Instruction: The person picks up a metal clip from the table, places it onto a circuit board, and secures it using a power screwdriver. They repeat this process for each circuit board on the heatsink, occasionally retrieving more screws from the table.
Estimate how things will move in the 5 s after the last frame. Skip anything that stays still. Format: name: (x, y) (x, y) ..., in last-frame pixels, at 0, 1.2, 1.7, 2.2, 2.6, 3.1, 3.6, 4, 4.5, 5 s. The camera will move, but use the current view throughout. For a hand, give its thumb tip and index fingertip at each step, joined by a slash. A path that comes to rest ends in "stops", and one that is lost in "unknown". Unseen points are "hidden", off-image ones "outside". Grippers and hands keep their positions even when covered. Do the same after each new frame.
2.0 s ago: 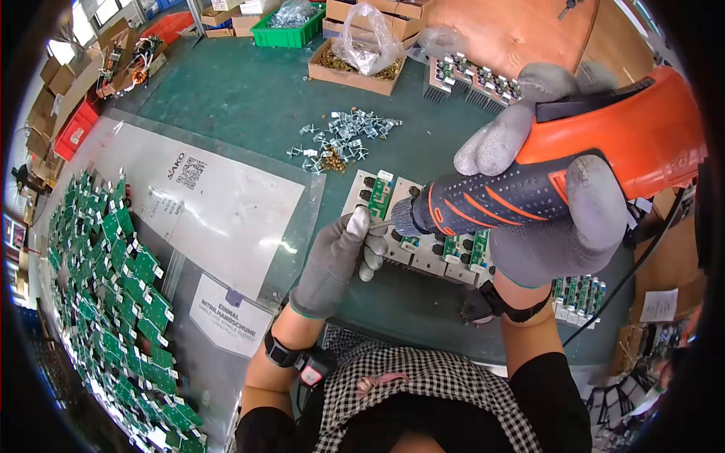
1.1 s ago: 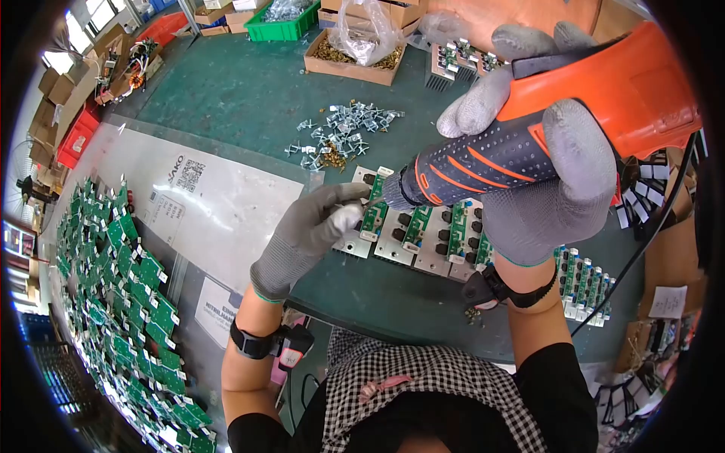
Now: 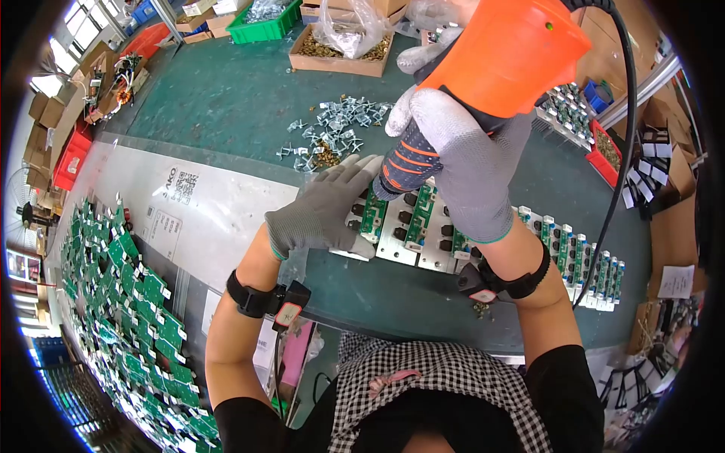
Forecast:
orange and black power screwdriver: (476, 85) (458, 95) (448, 84) (421, 79) (435, 78) (461, 83) (457, 84) (440, 82) (628, 288) (622, 298)
left hand: (370, 247)/(377, 161) (367, 255)/(380, 164) (368, 253)/(380, 171) (374, 255)/(379, 178) (377, 251)/(381, 176) (370, 249)/(383, 169) (365, 253)/(386, 175) (372, 257)/(388, 183) (452, 316)/(456, 296) (487, 311)/(491, 295)
right hand: (425, 100)/(433, 48) (403, 109)/(407, 48) (393, 92)/(400, 41) (372, 95)/(382, 64) (371, 98)/(396, 54) (400, 98)/(415, 50) (394, 96)/(412, 39) (379, 99)/(394, 54) (608, 299)/(630, 228) (599, 304)/(624, 249)

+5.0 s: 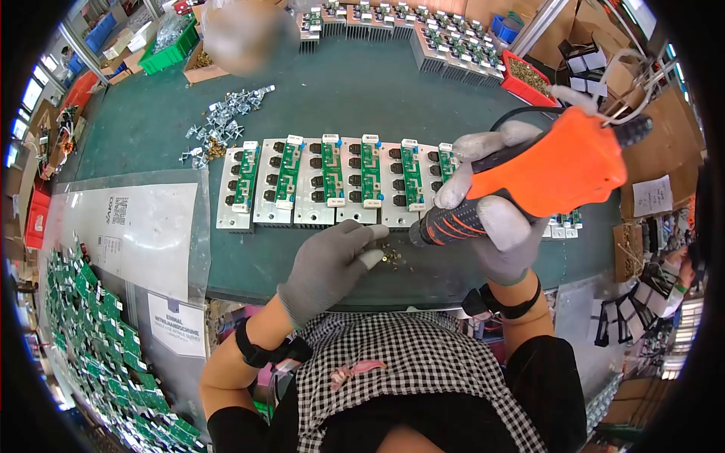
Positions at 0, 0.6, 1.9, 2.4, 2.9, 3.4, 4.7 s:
orange and black power screwdriver: (527, 187) (359, 90) (368, 30) (345, 16) (323, 18) (295, 27) (344, 14)
small brass screw: hidden (283, 233) (269, 178) (229, 125) hidden hidden hidden
left hand: (379, 256)/(380, 238) (299, 240)/(290, 231) (274, 192)/(268, 176) (286, 213)/(290, 125) (284, 211)/(288, 130) (282, 214)/(291, 148) (284, 211)/(292, 133)
right hand: (484, 203)/(500, 122) (434, 142)/outside (337, 41)/outside (302, 41)/outside (272, 51)/outside (247, 63)/(252, 6) (286, 39)/outside

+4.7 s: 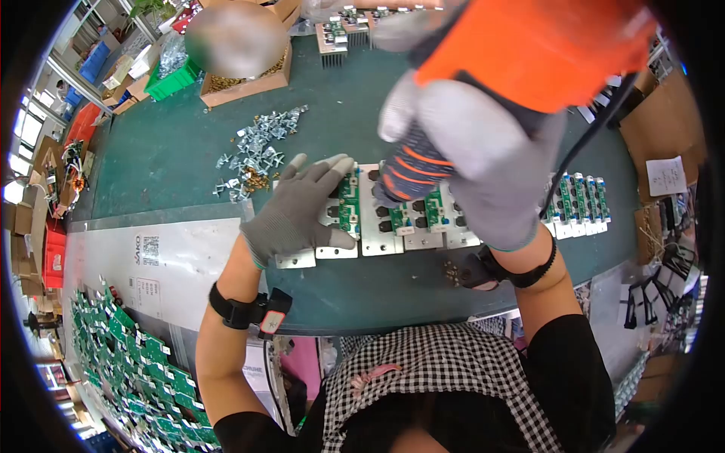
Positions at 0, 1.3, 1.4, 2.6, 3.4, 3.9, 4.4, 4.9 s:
orange and black power screwdriver: (493, 85) (571, 232) (576, 234) (524, 92) (460, 84) (568, 202) (519, 207) (606, 229)
left hand: (350, 246)/(347, 163) (435, 277)/(431, 267) (433, 277)/(427, 270) (397, 242)/(384, 156) (385, 246)/(383, 167) (389, 225)/(393, 158) (391, 255)/(390, 232) (425, 266)/(419, 256)
right hand: (422, 100)/(417, 29) (521, 253)/(541, 180) (530, 256)/(550, 176) (481, 103)/(486, 35) (394, 102)/(418, 53) (535, 222)/(552, 140) (471, 229)/(494, 169) (579, 262)/(606, 148)

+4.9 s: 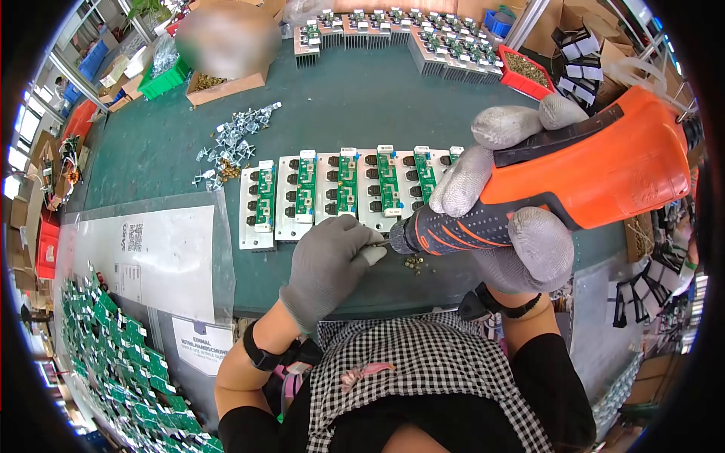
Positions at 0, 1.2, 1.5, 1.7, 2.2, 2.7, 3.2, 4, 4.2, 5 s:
orange and black power screwdriver: (555, 187) (501, 68) (491, 67) (482, 63) (455, 53) (517, 73) (549, 208) (595, 132) (587, 117) (582, 116)
small brass screw: hidden hidden hidden hidden hidden hidden hidden (438, 204) (433, 186) (432, 183)
left hand: (379, 253)/(373, 243) (393, 223)/(388, 134) (393, 222)/(388, 134) (392, 224)/(387, 139) (394, 225)/(384, 151) (388, 218)/(387, 143) (430, 245)/(432, 222) (441, 213)/(432, 204) (428, 196)/(431, 183) (432, 191)/(425, 178)
right hand: (522, 230)/(542, 88) (455, 83)/(470, 26) (444, 83)/(456, 25) (434, 76)/(449, 23) (407, 69)/(411, 40) (458, 85)/(456, 49) (501, 238)/(515, 170) (583, 144)/(571, 69) (589, 133)/(579, 55) (586, 125)/(574, 61)

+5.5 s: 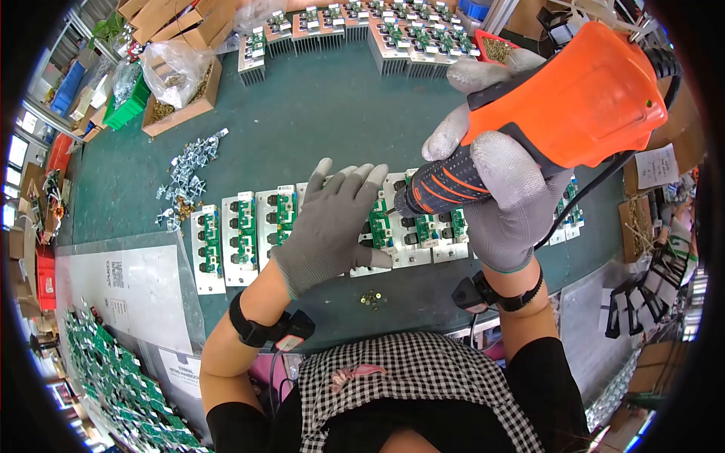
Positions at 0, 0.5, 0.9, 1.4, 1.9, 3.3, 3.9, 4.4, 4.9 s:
orange and black power screwdriver: (544, 125) (511, 112) (481, 96) (541, 218) (463, 275) (635, 236) (581, 129) (555, 112) (591, 247)
small brass screw: hidden hidden hidden hidden hidden (426, 253) (459, 207) hidden hidden
left hand: (389, 266)/(376, 169) (387, 265)/(377, 175) (384, 271)/(375, 176) (381, 261)/(376, 177) (338, 258)/(326, 204) (417, 263)/(420, 252) (429, 247)/(415, 159) (426, 246)/(416, 163) (399, 261)/(408, 179)
right hand: (484, 140)/(502, 55) (431, 142)/(462, 45) (399, 134)/(421, 43) (442, 248)/(489, 108) (404, 301)/(421, 238) (631, 287)/(661, 145) (538, 142)/(553, 69) (499, 132)/(518, 57) (503, 277)/(545, 144)

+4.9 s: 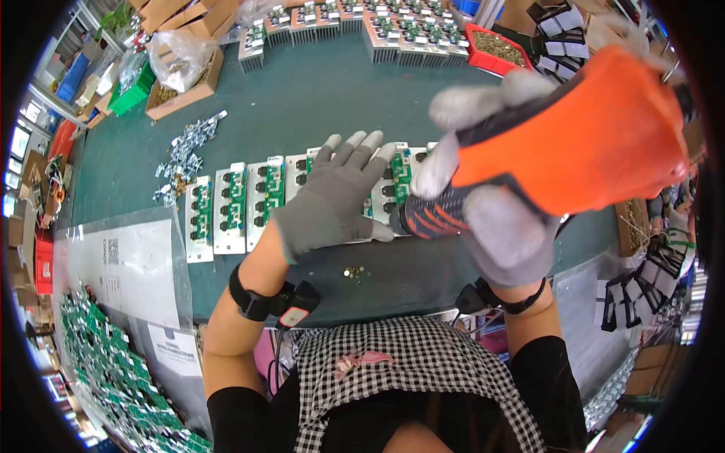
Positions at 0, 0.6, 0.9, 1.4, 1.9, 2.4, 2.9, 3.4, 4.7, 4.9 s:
orange and black power screwdriver: (549, 159) (489, 223) (584, 209) (638, 206) (640, 161) (626, 115) (568, 82) (555, 86) (657, 224) (652, 216)
small brass screw: hidden hidden hidden (455, 240) (455, 217) (448, 194) (485, 142) hidden hidden hidden
left hand: (381, 230)/(388, 148) (359, 287)/(358, 261) (422, 266)/(416, 249) (458, 249)/(454, 236) (459, 226)/(457, 215) (449, 206)/(438, 195) (448, 220)/(437, 133) (444, 215)/(439, 138) (432, 262)/(429, 253) (483, 247)/(476, 244)
right hand: (457, 192)/(484, 70) (417, 262)/(439, 160) (546, 239)/(559, 144) (622, 231)/(628, 123) (642, 196)/(644, 90) (647, 145)/(621, 41) (538, 93)/(534, 42) (511, 96)/(522, 40) (676, 218)/(668, 180) (686, 223)/(682, 170)

